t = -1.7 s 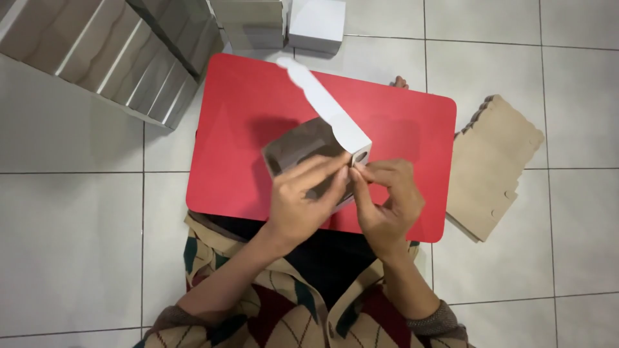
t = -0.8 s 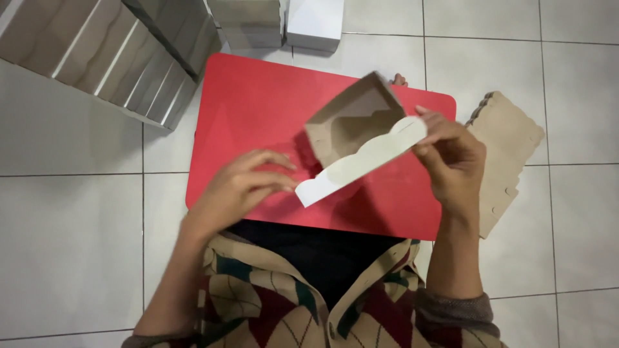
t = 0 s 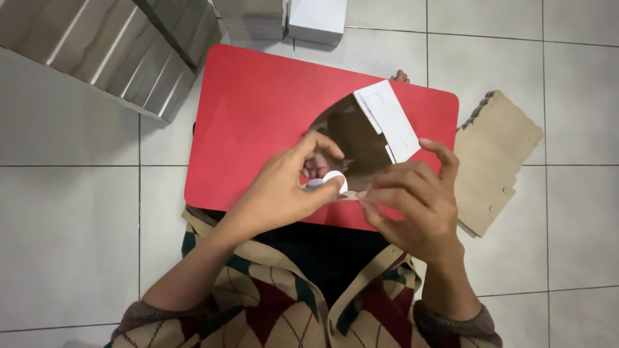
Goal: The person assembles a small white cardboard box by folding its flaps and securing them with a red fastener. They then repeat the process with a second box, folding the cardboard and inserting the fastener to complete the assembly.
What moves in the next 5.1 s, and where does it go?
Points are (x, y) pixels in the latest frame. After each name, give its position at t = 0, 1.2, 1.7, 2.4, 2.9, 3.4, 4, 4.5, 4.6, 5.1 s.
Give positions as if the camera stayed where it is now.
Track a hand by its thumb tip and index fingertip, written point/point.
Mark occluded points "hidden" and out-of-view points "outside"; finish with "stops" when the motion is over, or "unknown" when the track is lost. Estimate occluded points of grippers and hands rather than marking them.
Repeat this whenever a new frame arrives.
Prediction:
small white cardboard box: (360, 145) (360, 152) (367, 152) (339, 142) (340, 123) (330, 130) (327, 138) stops
left hand: (341, 189)/(337, 157) (346, 211)/(360, 183) (354, 209)/(359, 180) (340, 140)/(340, 136) (311, 96)/(317, 99) (284, 115)/(299, 85) (271, 161)/(293, 139) (283, 175)/(293, 129) (285, 176)/(292, 128) (290, 170)/(291, 123)
right hand: (356, 195)/(365, 198) (362, 190)/(368, 192) (365, 187)/(371, 189) (421, 150)/(416, 121) (385, 128)/(398, 110) (379, 150)/(378, 129) (370, 168)/(363, 154) (356, 181)/(361, 150) (355, 180)/(360, 149) (353, 179)/(359, 144)

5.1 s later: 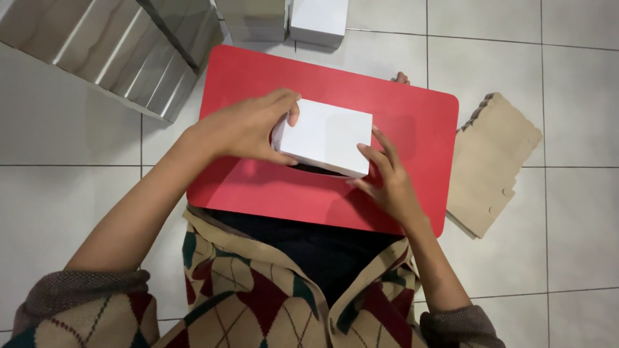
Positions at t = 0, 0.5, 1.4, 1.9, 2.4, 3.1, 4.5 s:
small white cardboard box: (324, 137) (322, 141) (328, 142) (322, 142) (320, 137) outside (129, 14)
left hand: (289, 171)/(290, 123) (277, 182)/(284, 132) (308, 180)/(335, 131) (325, 190)/(333, 127) (286, 135)/(275, 103) outside outside
right hand: (352, 179)/(358, 145) (355, 184)/(354, 147) (347, 177)/(373, 142) (374, 159)/(386, 126) (356, 139)/(362, 116) outside outside

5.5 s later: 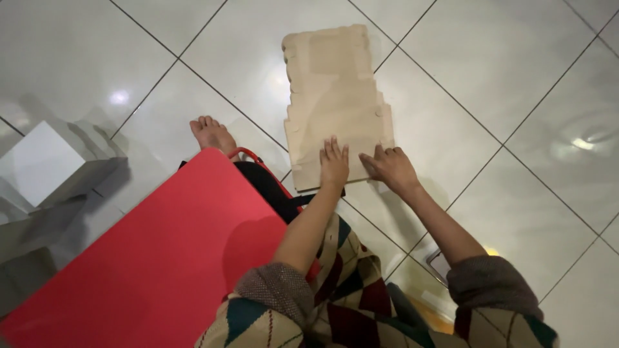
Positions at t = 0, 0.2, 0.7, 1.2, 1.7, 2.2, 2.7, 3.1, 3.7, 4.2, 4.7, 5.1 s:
white and brown folding cardboard box: (336, 108) (337, 104) (333, 99) (365, 110) (339, 202) (307, 194) (318, 164) (319, 161) (317, 161) (323, 168) (330, 194) (324, 186)
left hand: (343, 161)/(346, 145) (340, 165)/(346, 147) (334, 163)/(336, 164) (340, 134)/(350, 127) (277, 235)/(297, 235) (269, 284)/(274, 267) (297, 227)/(276, 194) (293, 225)/(277, 190) (296, 245)/(279, 201) (276, 254)/(271, 231) (288, 243)/(275, 236) (314, 205)/(305, 174)
right hand: (374, 165)/(361, 155) (374, 171)/(364, 155) (377, 152)/(373, 151) (446, 134)/(436, 131) (428, 255)/(426, 254) (363, 269)/(357, 267) (347, 222)/(372, 187) (359, 212)/(385, 184) (350, 219)/(371, 187) (373, 247)/(379, 244) (425, 218)/(446, 215) (346, 193)/(360, 168)

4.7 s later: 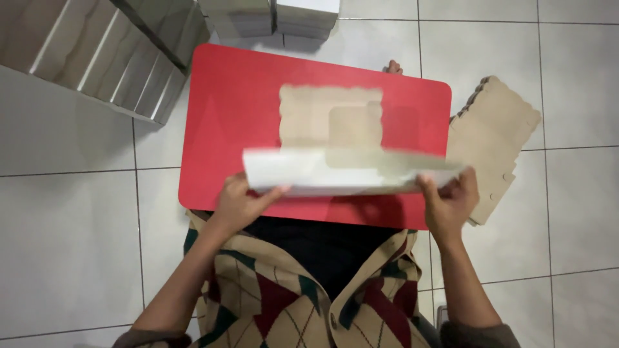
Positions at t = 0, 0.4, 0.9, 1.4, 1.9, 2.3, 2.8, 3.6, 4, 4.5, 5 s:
white and brown folding cardboard box: (337, 150) (330, 146) (329, 145) (331, 145) (330, 148) (330, 149) (329, 148) (331, 146) (346, 127) (334, 163) (327, 151)
left hand: (292, 191)/(279, 184) (319, 161)/(312, 126) (336, 156)/(331, 121) (308, 124)/(317, 82) (332, 135)/(328, 103) (329, 138)/(327, 106) (296, 132)/(292, 100) (284, 135)/(267, 97) (286, 121)/(273, 85) (253, 189)/(257, 179) (243, 162)/(232, 140)
right hand: (432, 178)/(455, 175) (352, 151)/(369, 123) (334, 155)/(331, 127) (349, 134)/(373, 77) (344, 137)/(348, 111) (348, 139)/(350, 114) (363, 138)/(370, 113) (399, 143)/(426, 127) (448, 143)/(473, 124) (429, 162)/(408, 164) (395, 163)/(405, 149)

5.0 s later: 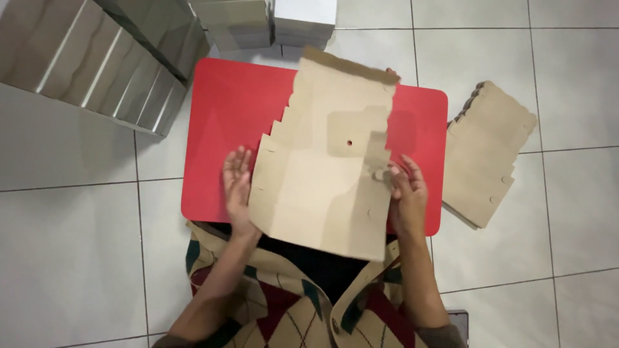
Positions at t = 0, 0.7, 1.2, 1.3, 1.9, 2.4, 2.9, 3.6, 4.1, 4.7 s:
white and brown folding cardboard box: (327, 159) (327, 129) (331, 129) (334, 130) (335, 125) (340, 123) (345, 126) (343, 125) (339, 112) (332, 109)
left hand: (244, 173)/(233, 151) (352, 239)/(328, 151) (285, 163)/(275, 128) (324, 178)/(295, 129) (304, 140)/(289, 103) (357, 196)/(339, 118) (327, 187)/(321, 161) (353, 204)/(349, 183) (352, 189)/(354, 177) (336, 180)/(343, 161)
right hand: (395, 170)/(404, 156) (315, 182)/(327, 149) (384, 169)/(378, 136) (347, 183)/(351, 141) (403, 143)/(402, 118) (329, 149)/(345, 115) (392, 163)/(408, 151) (374, 169)/(384, 165) (358, 179)/(358, 182) (356, 176)/(360, 178)

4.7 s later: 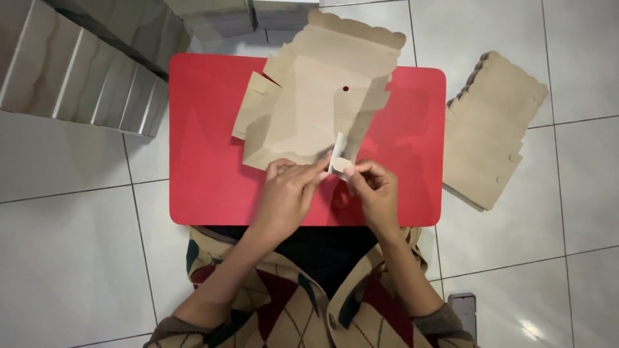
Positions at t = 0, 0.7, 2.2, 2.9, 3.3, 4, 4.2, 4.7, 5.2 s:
white and brown folding cardboard box: (317, 101) (322, 98) (293, 147) (289, 141) (290, 135) (282, 145) (287, 136) (307, 104) (293, 111)
left hand: (324, 177)/(331, 156) (336, 188)/(338, 175) (358, 132)/(350, 134) (348, 144)/(338, 141) (342, 146)/(340, 140) (343, 156)/(338, 149) (343, 149)/(335, 145) (335, 159)/(334, 154) (341, 168)/(330, 163)
right hand: (349, 170)/(352, 171) (342, 163)/(348, 163) (372, 146)/(376, 142) (364, 142)/(364, 150) (363, 143)/(362, 150) (362, 145)/(363, 144) (358, 150)/(358, 143) (349, 156)/(359, 136) (344, 151)/(350, 149)

